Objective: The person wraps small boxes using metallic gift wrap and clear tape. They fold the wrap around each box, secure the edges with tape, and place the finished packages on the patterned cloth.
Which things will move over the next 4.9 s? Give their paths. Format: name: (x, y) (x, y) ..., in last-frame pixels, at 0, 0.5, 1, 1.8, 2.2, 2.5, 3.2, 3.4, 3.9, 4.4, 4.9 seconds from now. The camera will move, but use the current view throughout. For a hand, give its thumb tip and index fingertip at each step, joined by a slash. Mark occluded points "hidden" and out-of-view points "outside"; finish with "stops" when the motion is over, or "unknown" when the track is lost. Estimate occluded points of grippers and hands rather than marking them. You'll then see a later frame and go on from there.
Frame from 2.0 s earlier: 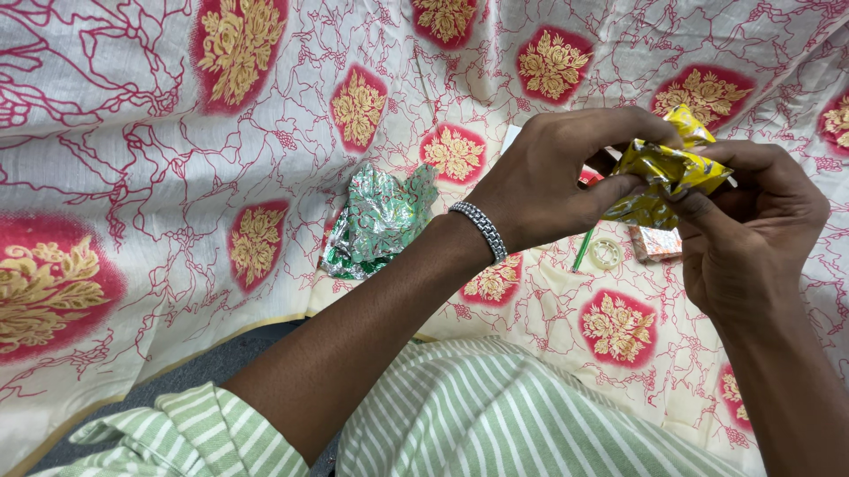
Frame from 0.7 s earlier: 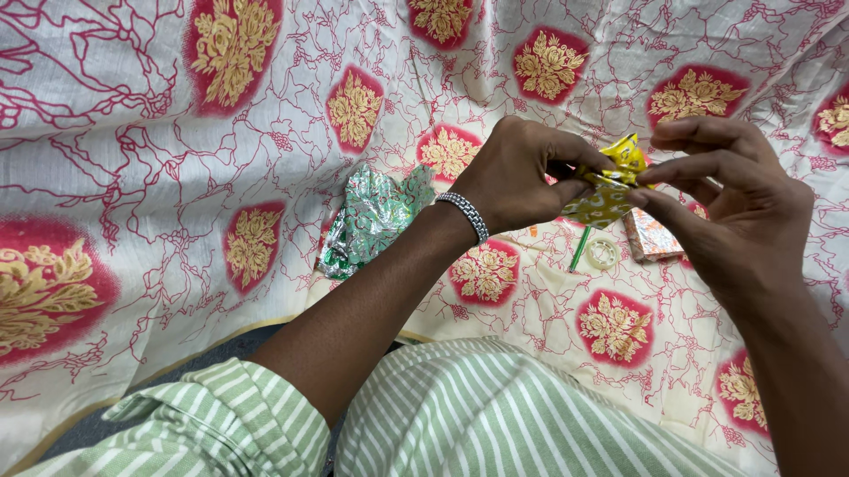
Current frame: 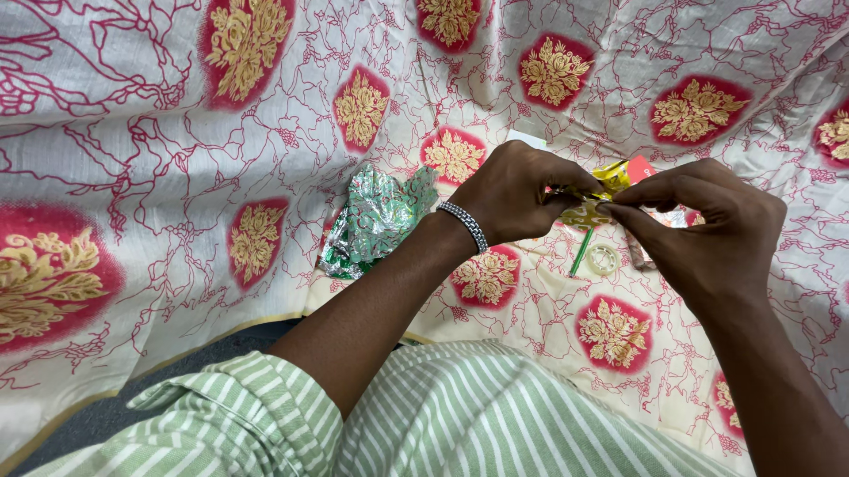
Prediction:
small box in yellow foil wrap: (596, 196) (587, 197) (553, 221) (546, 236) (542, 236) stops
left hand: (577, 204)/(598, 187) (566, 208)/(582, 187) (530, 228)/(542, 211) (536, 235)/(533, 227) (533, 233)/(529, 229) (530, 230)/(527, 225) (532, 230)/(523, 230) (532, 233)/(521, 232) (533, 230)/(515, 226) (525, 225)/(538, 219) (527, 218)/(542, 217)
right hand: (617, 207)/(633, 197) (610, 234)/(617, 198) (571, 233)/(571, 221) (562, 242)/(560, 236) (559, 240)/(565, 232) (561, 238)/(580, 226) (558, 243)/(552, 226) (559, 242)/(553, 228) (558, 243)/(551, 232) (556, 237)/(553, 229) (554, 240)/(554, 225)

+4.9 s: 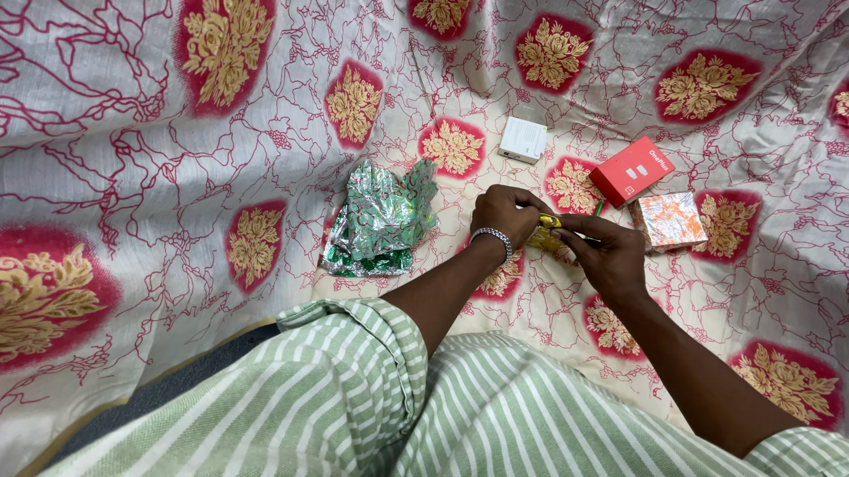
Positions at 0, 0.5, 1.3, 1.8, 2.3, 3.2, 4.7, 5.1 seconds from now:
small box in yellow foil wrap: (547, 236) (548, 237) (561, 232) (577, 225) (596, 209) (540, 262) (589, 211) (586, 212)
clear tape roll: hidden hidden (611, 260) (611, 260) hidden hidden (628, 221) (615, 216)
left hand: (532, 211)/(548, 209) (545, 209)/(547, 203) (556, 201)/(563, 193) (586, 194)/(573, 182) (588, 187)/(585, 171) (531, 248)/(535, 238) (601, 205)/(594, 195) (588, 210)/(589, 195)
right hand: (561, 233)/(561, 218) (571, 217)/(568, 207) (591, 212)/(581, 203) (597, 201)/(594, 186) (608, 168)/(604, 162) (593, 244)/(594, 229) (630, 212)/(638, 203) (610, 211)/(614, 204)

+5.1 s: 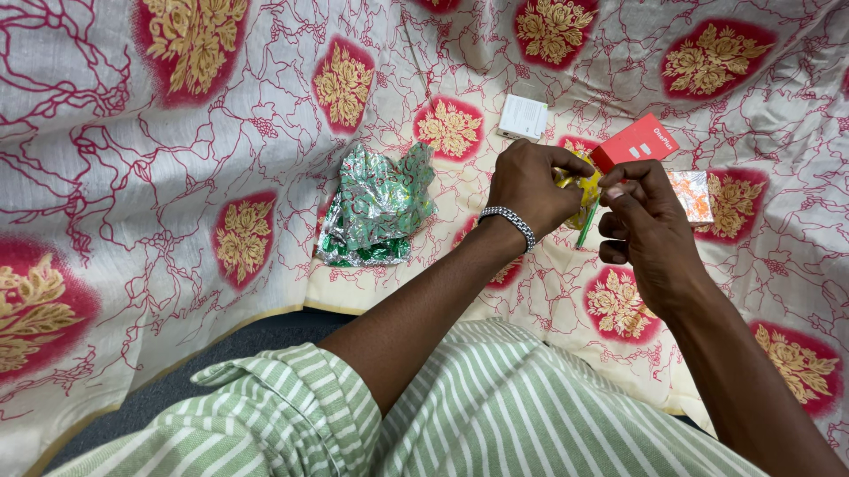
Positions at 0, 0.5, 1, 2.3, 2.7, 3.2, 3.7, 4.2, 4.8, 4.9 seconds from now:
small box in yellow foil wrap: (582, 193) (575, 190) (581, 179) (584, 178) (590, 173) (585, 171) (589, 169) (591, 174) (598, 199) (602, 199)
clear tape roll: (613, 197) (604, 200) (601, 182) (611, 186) (611, 195) (607, 179) (612, 180) (656, 191) (650, 203) (664, 207)
left hand: (584, 191)/(586, 175) (578, 198)/(587, 172) (589, 197)/(597, 167) (593, 192)/(596, 163) (589, 201)/(608, 163) (590, 193)/(608, 156) (595, 192)/(610, 153) (598, 175)/(607, 140) (581, 186)/(612, 159) (585, 189)/(617, 163)
right hand: (607, 192)/(612, 185) (605, 203)/(599, 180) (604, 193)/(602, 178) (606, 189)/(607, 173) (613, 201)/(622, 175) (632, 177)/(633, 164) (631, 178)/(632, 165) (677, 163)/(638, 168) (639, 164)/(647, 157) (645, 152)/(630, 161)

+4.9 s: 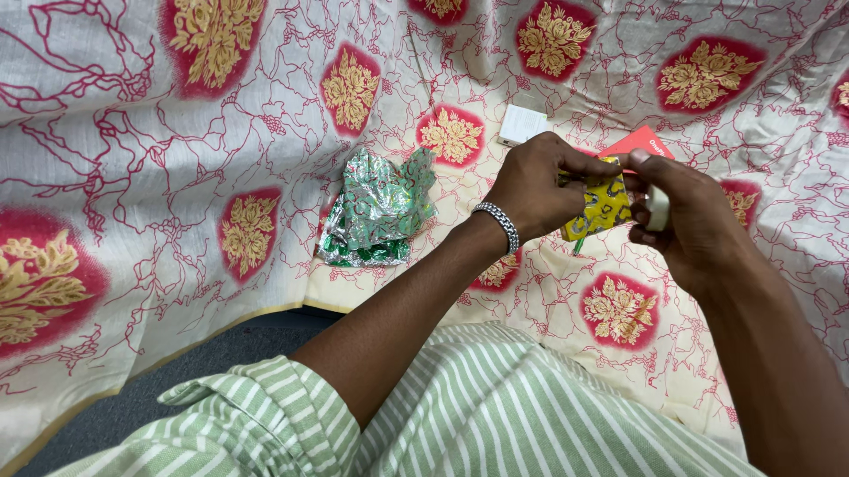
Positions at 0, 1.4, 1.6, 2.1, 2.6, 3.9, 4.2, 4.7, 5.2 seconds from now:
small box in yellow foil wrap: (597, 201) (571, 172) (604, 214) (585, 228) (569, 232) (596, 227) (602, 220) (595, 222) (573, 167)
clear tape roll: (655, 208) (647, 176) (643, 159) (606, 171) (597, 178) (597, 168) (600, 161) (595, 162) (639, 167)
left hand: (581, 192)/(611, 168) (584, 133)/(573, 151) (600, 182)/(604, 190) (601, 224)/(595, 195) (583, 232)/(564, 206) (614, 209)/(579, 207) (617, 202)/(582, 204) (609, 207)/(585, 198) (583, 156)/(558, 139)
right hand: (637, 157)/(623, 166) (642, 172)/(657, 151) (646, 169)/(650, 138) (639, 173)/(635, 168) (624, 169)/(624, 168) (631, 148)/(656, 135) (640, 151)/(661, 123) (604, 171)/(601, 149) (676, 137)/(661, 146)

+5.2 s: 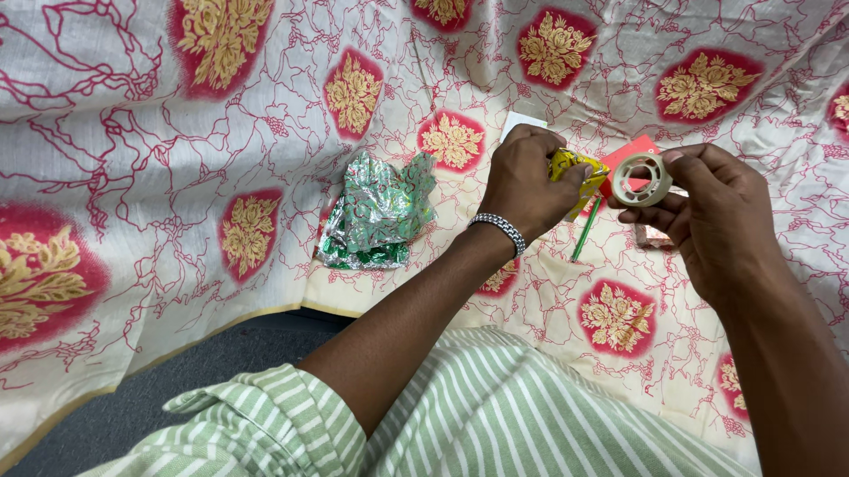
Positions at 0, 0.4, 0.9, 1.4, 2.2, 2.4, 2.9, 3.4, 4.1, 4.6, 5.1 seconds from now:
small box in yellow foil wrap: (576, 179) (579, 173) (573, 172) (574, 190) (585, 173) (593, 165) (606, 153) (600, 151) (565, 161) (583, 187) (588, 213)
clear tape roll: (641, 180) (614, 192) (608, 195) (614, 193) (612, 168) (617, 164) (638, 154) (646, 141) (563, 135) (580, 186) (590, 199)
left hand: (585, 169)/(562, 152) (591, 163)/(572, 144) (585, 168)/(564, 157) (600, 157)/(577, 188) (581, 117)/(567, 150) (594, 114)/(582, 141) (610, 121)/(605, 137) (600, 128)/(580, 139) (565, 164)/(565, 172) (570, 192)/(513, 153) (600, 220)/(559, 217)
right hand: (677, 152)/(662, 161) (643, 160)/(635, 153) (622, 168)/(596, 155) (604, 203)/(611, 161) (609, 178)/(619, 132) (616, 176)/(630, 128) (623, 173)/(654, 119) (630, 160)/(640, 150) (614, 170)/(601, 171) (612, 190)/(611, 179) (605, 208)/(609, 181)

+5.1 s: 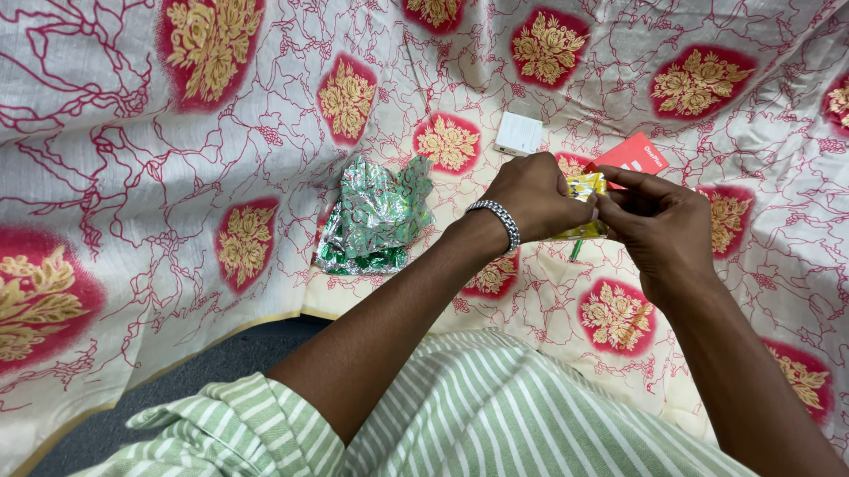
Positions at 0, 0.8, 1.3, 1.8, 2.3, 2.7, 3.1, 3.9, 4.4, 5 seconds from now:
small box in yellow foil wrap: (580, 208) (540, 233) (539, 249) (533, 251) (536, 249) (534, 256) (532, 259) (529, 260) (528, 259) (528, 250)
clear tape roll: (581, 193) (557, 223) (559, 233) (562, 246) stops
green pen: (577, 248) (577, 248) (577, 248) (604, 204) (648, 166) (611, 217) (610, 214) (594, 220) (585, 231) (599, 229)
left hand: (592, 214)/(552, 213) (543, 223)/(528, 220) (537, 240)/(518, 240) (537, 243)/(512, 231) (540, 242)/(516, 235) (540, 244)/(516, 239) (537, 241)/(513, 237) (535, 248)/(510, 236) (536, 248)/(519, 246) (519, 240)/(510, 241)
right hand: (597, 202)/(600, 175) (559, 225)/(555, 205) (558, 235)/(566, 228) (592, 235)/(609, 232) (606, 221)/(601, 222) (561, 248)/(560, 241) (556, 250)/(558, 243) (545, 258)/(547, 252) (542, 261)/(547, 251) (564, 235)/(570, 232)

